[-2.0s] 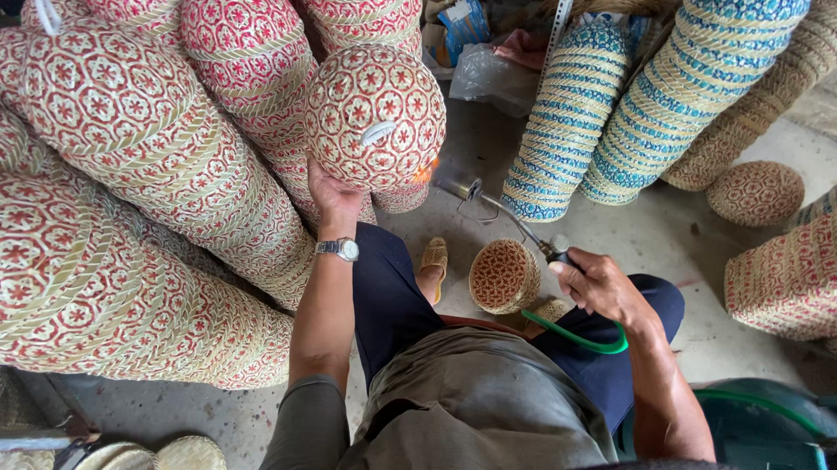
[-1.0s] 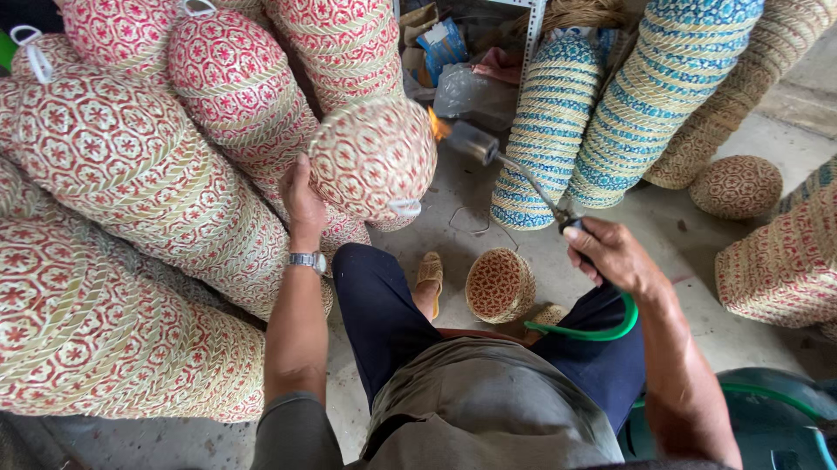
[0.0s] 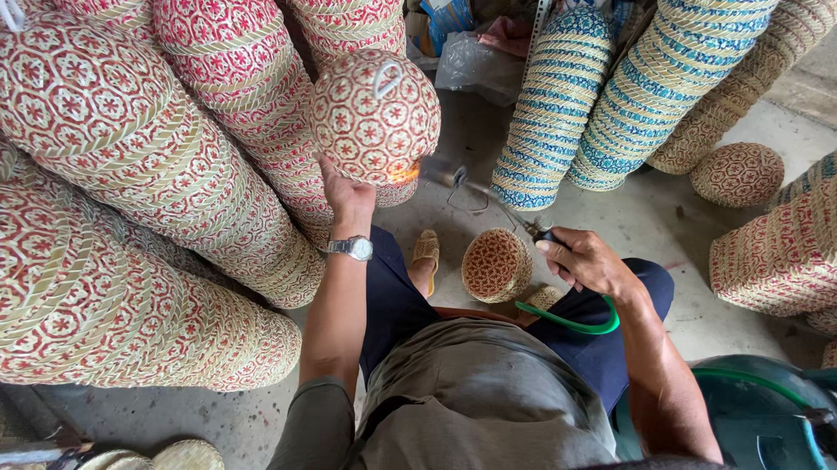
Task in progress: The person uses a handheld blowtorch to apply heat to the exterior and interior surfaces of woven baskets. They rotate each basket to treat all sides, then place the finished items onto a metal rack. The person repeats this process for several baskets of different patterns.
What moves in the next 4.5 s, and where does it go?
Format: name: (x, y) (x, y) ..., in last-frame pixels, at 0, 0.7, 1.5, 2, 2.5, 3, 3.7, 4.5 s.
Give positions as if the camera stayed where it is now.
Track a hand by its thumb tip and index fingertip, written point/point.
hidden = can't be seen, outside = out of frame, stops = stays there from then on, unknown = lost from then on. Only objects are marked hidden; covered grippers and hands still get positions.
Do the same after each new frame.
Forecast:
gas blowtorch with green hose: (505, 209) (521, 177) (520, 176) (496, 211) (516, 165) (518, 138) (543, 132) (480, 195)
red-patterned woven dome basket: (375, 117) (385, 131) (393, 140) (369, 128) (356, 123) (433, 151) (493, 228) (411, 140)
left hand: (314, 156)/(332, 137) (340, 153)/(355, 153) (353, 146)/(362, 147) (330, 149)/(344, 136) (390, 185)/(391, 181) (452, 224)/(456, 211) (436, 204)/(430, 208) (394, 203)/(371, 182)
right hand: (540, 244)/(553, 265) (553, 224)/(566, 247) (557, 219)/(569, 243) (534, 246)/(544, 263) (552, 212)/(568, 236) (513, 194)/(542, 210) (545, 200)/(574, 201) (499, 237)/(515, 233)

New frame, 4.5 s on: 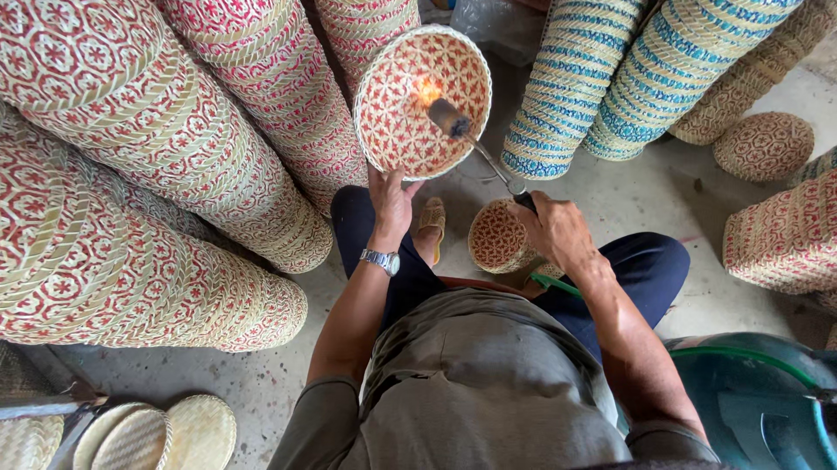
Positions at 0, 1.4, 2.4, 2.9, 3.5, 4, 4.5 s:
gas blowtorch with green hose: (494, 164) (528, 131) (539, 135) (561, 140) (604, 132) (612, 91) (584, 104)
red-patterned woven dome basket: (422, 103) (436, 104) (435, 120) (454, 115) (517, 187) (366, 29) outside
left hand: (402, 170)/(379, 147) (393, 147)/(390, 133) (380, 102)/(372, 127) (409, 154)/(408, 142) (513, 273)/(511, 218) (358, 133)/(363, 128) outside
right hand: (512, 209)/(529, 206) (549, 188)/(557, 195) (572, 187)/(579, 213) (576, 202)/(583, 227) (577, 192)/(590, 205) (599, 163)/(601, 178) (580, 167)/(584, 186)

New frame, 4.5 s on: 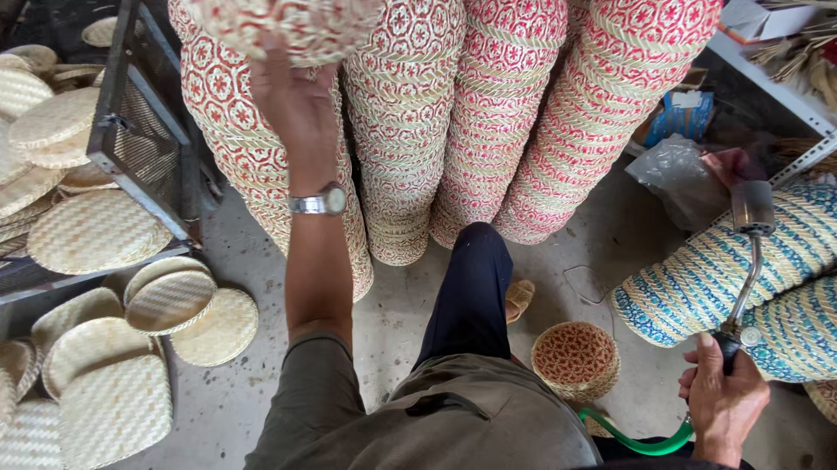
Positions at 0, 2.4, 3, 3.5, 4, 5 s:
gas blowtorch with green hose: (745, 287) (712, 290) (712, 287) (714, 280) (714, 289) (707, 283)
red-patterned woven dome basket: (281, 23) hidden (235, 49) (246, 51) (246, 46) hidden
right hand: (706, 336)/(697, 356) (679, 337)/(676, 351) (681, 341)/(677, 355) (684, 335)/(681, 352) (682, 343)/(682, 362) (680, 335)/(674, 347)

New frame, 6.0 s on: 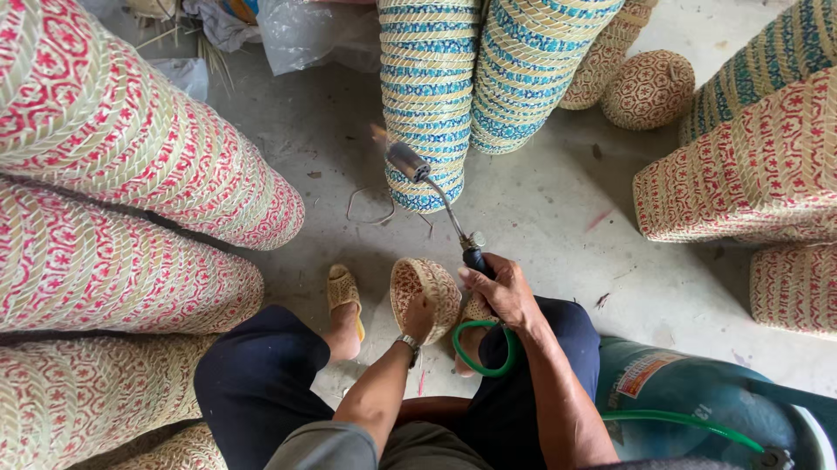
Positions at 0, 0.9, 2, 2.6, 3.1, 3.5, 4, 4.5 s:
gas blowtorch with green hose: (449, 211) (405, 288) (401, 402) (378, 431) (370, 436) (344, 450) (365, 438) (366, 430)
red-patterned woven dome basket: (424, 299) (281, 353) (195, 436) outside (87, 420) (78, 380) (69, 397) outside
red-patterned woven dome basket: hidden (329, 336) (384, 410) stops
left hand: (436, 297)/(434, 299) (294, 340)/(304, 339) (125, 405)/(152, 400) outside outside (10, 418)/(38, 362) outside outside
right hand: (461, 271)/(469, 281) (420, 365)/(450, 360) (453, 458)/(473, 466) outside outside outside outside outside

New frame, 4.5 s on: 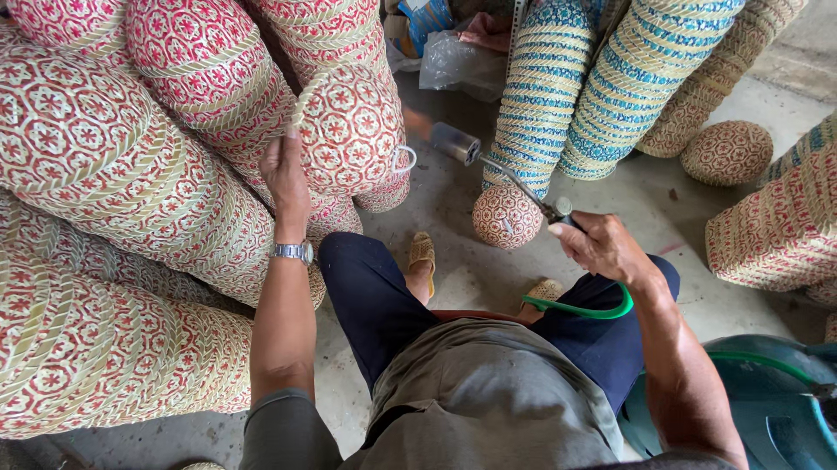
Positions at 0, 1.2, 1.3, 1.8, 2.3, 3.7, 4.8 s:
gas blowtorch with green hose: (514, 180) (475, 213) (483, 203) (493, 184) (502, 181) (497, 193) (502, 136)
red-patterned woven dome basket: (347, 131) (367, 151) (362, 149) (362, 146) (351, 131) (373, 129) (407, 145)
left hand: (290, 133)/(306, 146) (342, 167)/(343, 159) (330, 173)/(334, 164) (322, 182)/(326, 170) (301, 172)/(303, 157) (348, 166)/(349, 149) (415, 222)/(425, 205)
right hand: (552, 231)/(572, 250) (519, 253)/(539, 251) (519, 253)/(543, 253) (522, 229)/(538, 235) (536, 234)/(553, 246) (538, 236)/(558, 252) (519, 187)/(531, 196)

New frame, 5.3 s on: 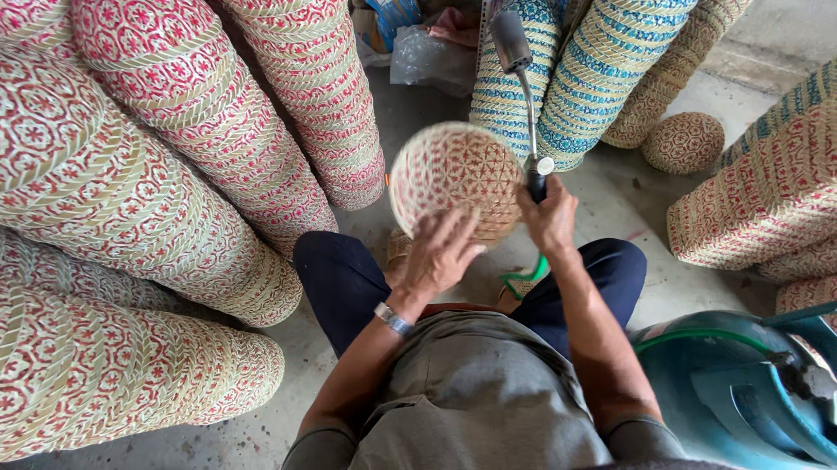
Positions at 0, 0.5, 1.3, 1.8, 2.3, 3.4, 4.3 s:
gas blowtorch with green hose: (531, 120) (500, 148) (446, 201) (463, 191) (447, 187) (499, 175) (457, 180)
red-patterned woven dome basket: (458, 187) (467, 240) (376, 145) (340, 140) (384, 159) (384, 154) (413, 171)
left hand: (478, 242)/(472, 207) (420, 203)/(410, 210) (362, 202)/(350, 182) (347, 200)/(325, 187) (385, 218)/(365, 197) (353, 198)/(352, 187) (372, 207)/(378, 200)
right hand: (518, 186)/(532, 189) (517, 202)/(534, 202) (486, 240)/(499, 240) (492, 239)/(505, 239) (483, 225)/(497, 227) (526, 214)/(537, 243) (484, 227)/(496, 237)

